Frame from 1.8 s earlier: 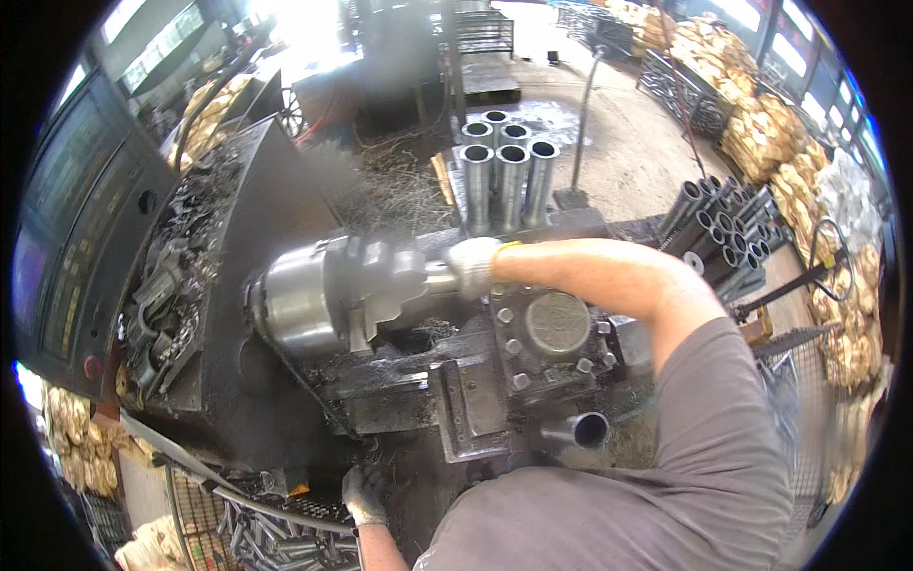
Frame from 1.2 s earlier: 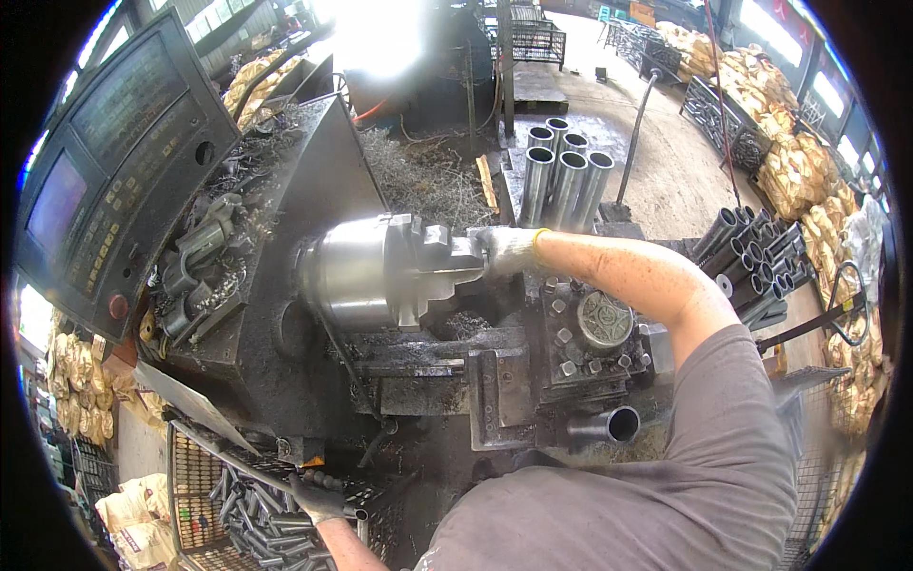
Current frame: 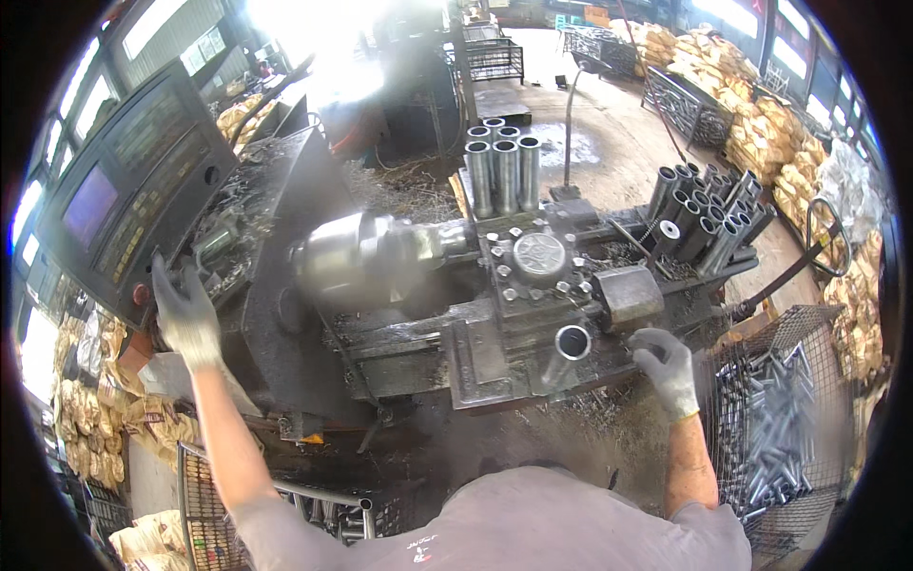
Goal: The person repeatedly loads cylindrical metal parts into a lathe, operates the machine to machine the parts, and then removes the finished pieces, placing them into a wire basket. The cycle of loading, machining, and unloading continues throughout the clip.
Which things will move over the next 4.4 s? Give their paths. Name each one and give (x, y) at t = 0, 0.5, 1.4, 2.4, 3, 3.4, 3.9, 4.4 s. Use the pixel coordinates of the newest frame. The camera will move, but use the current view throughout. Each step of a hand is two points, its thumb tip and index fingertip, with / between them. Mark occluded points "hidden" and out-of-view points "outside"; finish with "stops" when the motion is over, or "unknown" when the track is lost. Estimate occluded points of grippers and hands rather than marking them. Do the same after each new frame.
steel tube: (565, 355) (566, 363) outside hidden hidden hidden hidden hidden
left hand: (195, 273)/(168, 261) (455, 541)/(449, 544) outside outside unknown
right hand: (639, 355)/(639, 335) (573, 382)/(572, 339) outside unknown

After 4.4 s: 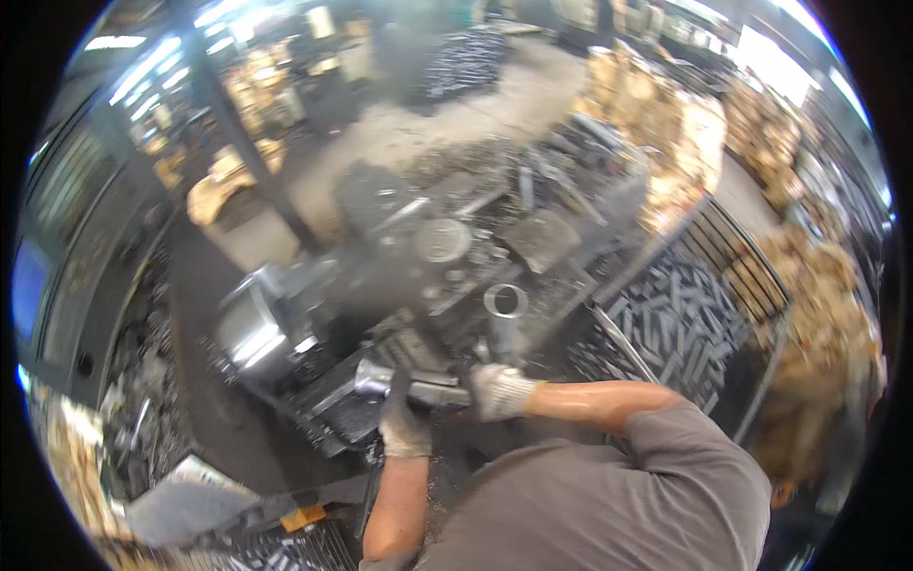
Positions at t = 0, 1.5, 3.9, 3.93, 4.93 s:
steel tube: (504, 317) (409, 367) (329, 265) (329, 265) hidden
steel tube with flared end: (414, 385) (381, 423) hidden hidden hidden
left hand: (400, 370)/(407, 360) (337, 404)/(365, 391) (152, 290)/(116, 270) (156, 286)/(119, 268) (773, 460)/(765, 452)
right hand: (452, 414)/(443, 367) (420, 385)/(417, 365) (499, 322)/(482, 306) (497, 331)/(480, 316) outside

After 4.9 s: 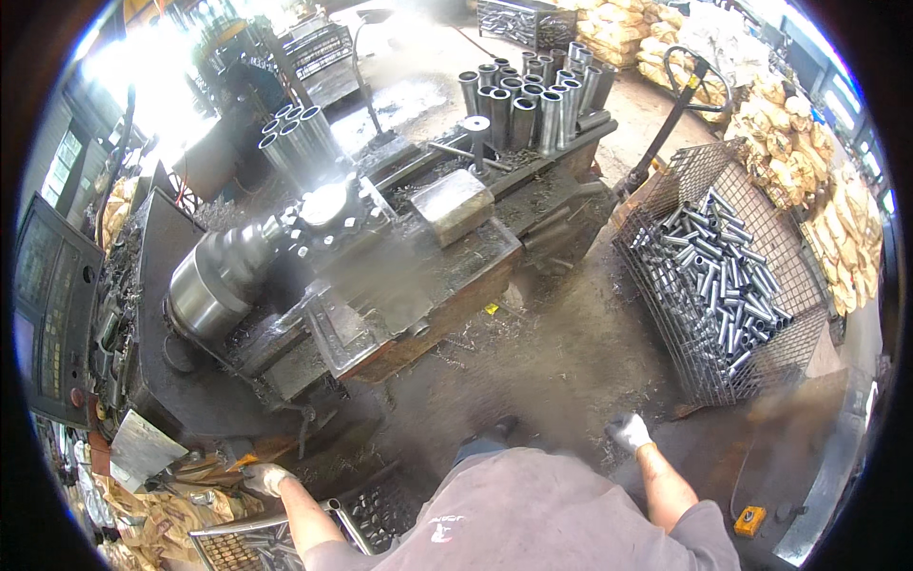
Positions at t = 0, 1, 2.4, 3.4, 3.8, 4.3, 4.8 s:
steel tube: hidden hidden hidden (272, 225) (272, 225) (272, 228) (299, 231)
steel tube: hidden hidden hidden (304, 309) (314, 301) (313, 289) (313, 289)
steel tube: hidden hidden (729, 299) (392, 280) (392, 266) stops
left hand: (245, 462)/(254, 467) (639, 306)/(634, 301) (696, 293)/(694, 273) (331, 319)/(314, 320) (341, 324)/(316, 307) (232, 288)/(201, 252) (223, 275)/(216, 239)
right hand: (610, 429)/(612, 427) (725, 350)/(723, 351) (736, 312)/(738, 314) (407, 295)/(399, 281) (319, 199)/(307, 197) (284, 211)/(293, 216) (298, 217)/(288, 213)

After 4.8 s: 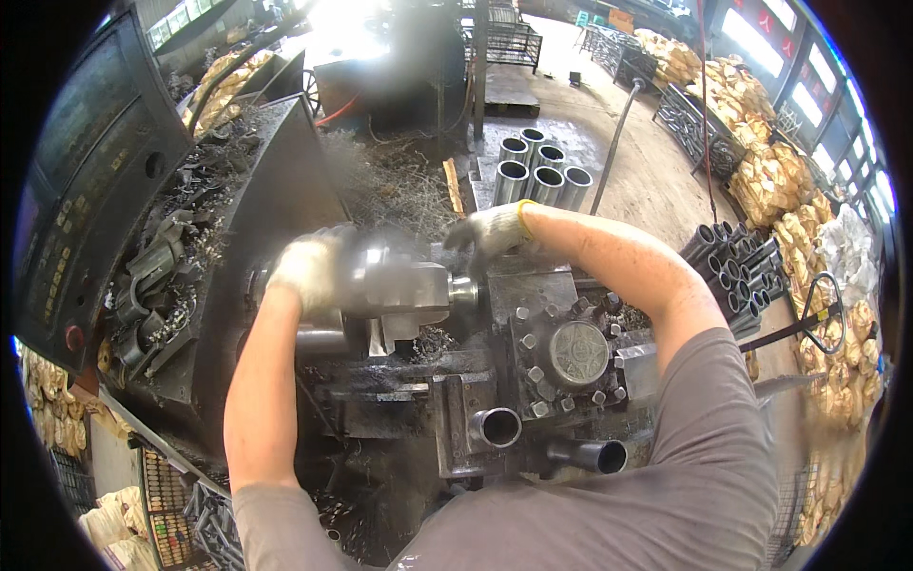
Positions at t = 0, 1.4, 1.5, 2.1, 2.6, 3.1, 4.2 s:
steel tube: (459, 291) (458, 460) (473, 470) (674, 332) (679, 379) (679, 379) hidden
steel tube: (489, 430) (489, 430) (489, 430) (480, 417) (459, 457) (434, 430) (433, 276)
flanged metal sleeve: hidden (445, 482) (440, 483) (471, 467) (396, 448) (468, 476) hidden
left hand: (347, 304)/(351, 242) (437, 459)/(446, 449) (416, 462)/(432, 456) (477, 410)/(443, 379) (327, 425)/(379, 410) (385, 402)/(435, 377) (257, 489)/(275, 493)
right hand: (470, 280)/(452, 256) (477, 505)/(479, 482) (484, 510)/(479, 486) (639, 358)/(655, 332) (461, 475)/(473, 456) (431, 473)/(445, 411) (462, 309)/(464, 292)

